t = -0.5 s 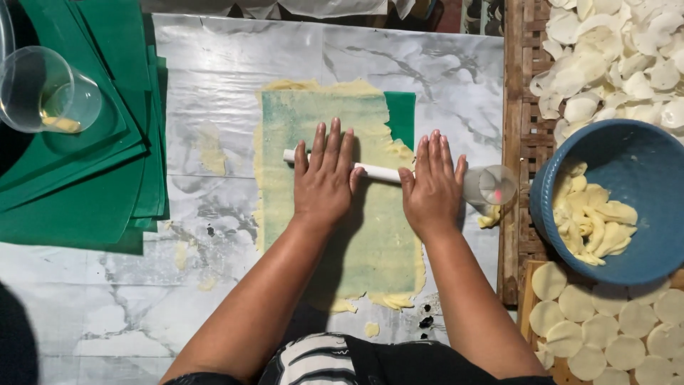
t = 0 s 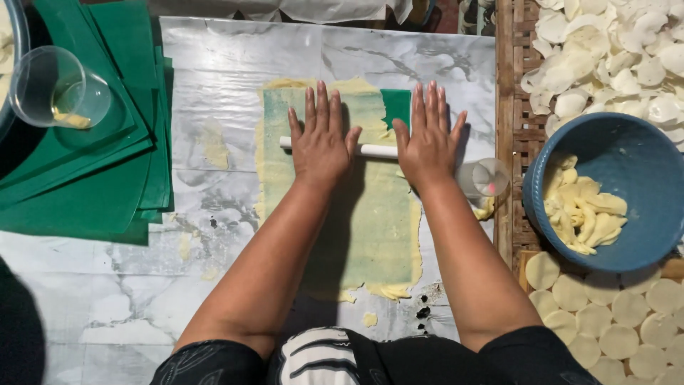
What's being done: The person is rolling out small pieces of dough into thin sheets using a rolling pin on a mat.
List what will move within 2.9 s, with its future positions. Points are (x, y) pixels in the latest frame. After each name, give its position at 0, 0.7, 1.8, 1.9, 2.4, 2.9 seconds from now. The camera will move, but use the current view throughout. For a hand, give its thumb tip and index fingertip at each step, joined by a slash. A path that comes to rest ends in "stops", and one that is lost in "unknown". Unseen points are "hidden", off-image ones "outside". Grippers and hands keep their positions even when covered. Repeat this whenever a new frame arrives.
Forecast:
white rolling pin: (358, 150) (359, 148) (352, 205) stops
small piece of yellow dough: hidden hidden hidden hidden (562, 154) (505, 132)
left hand: (362, 127)/(336, 93) (357, 120)/(342, 90) (346, 211)/(347, 182) (344, 210)/(348, 181) (342, 210)/(349, 182) (344, 211)/(350, 195)
right hand: (393, 121)/(418, 86) (393, 119)/(416, 87) (555, 197)/(549, 194) (633, 185)/(619, 178) (549, 165)/(556, 164) (502, 143)/(509, 129)

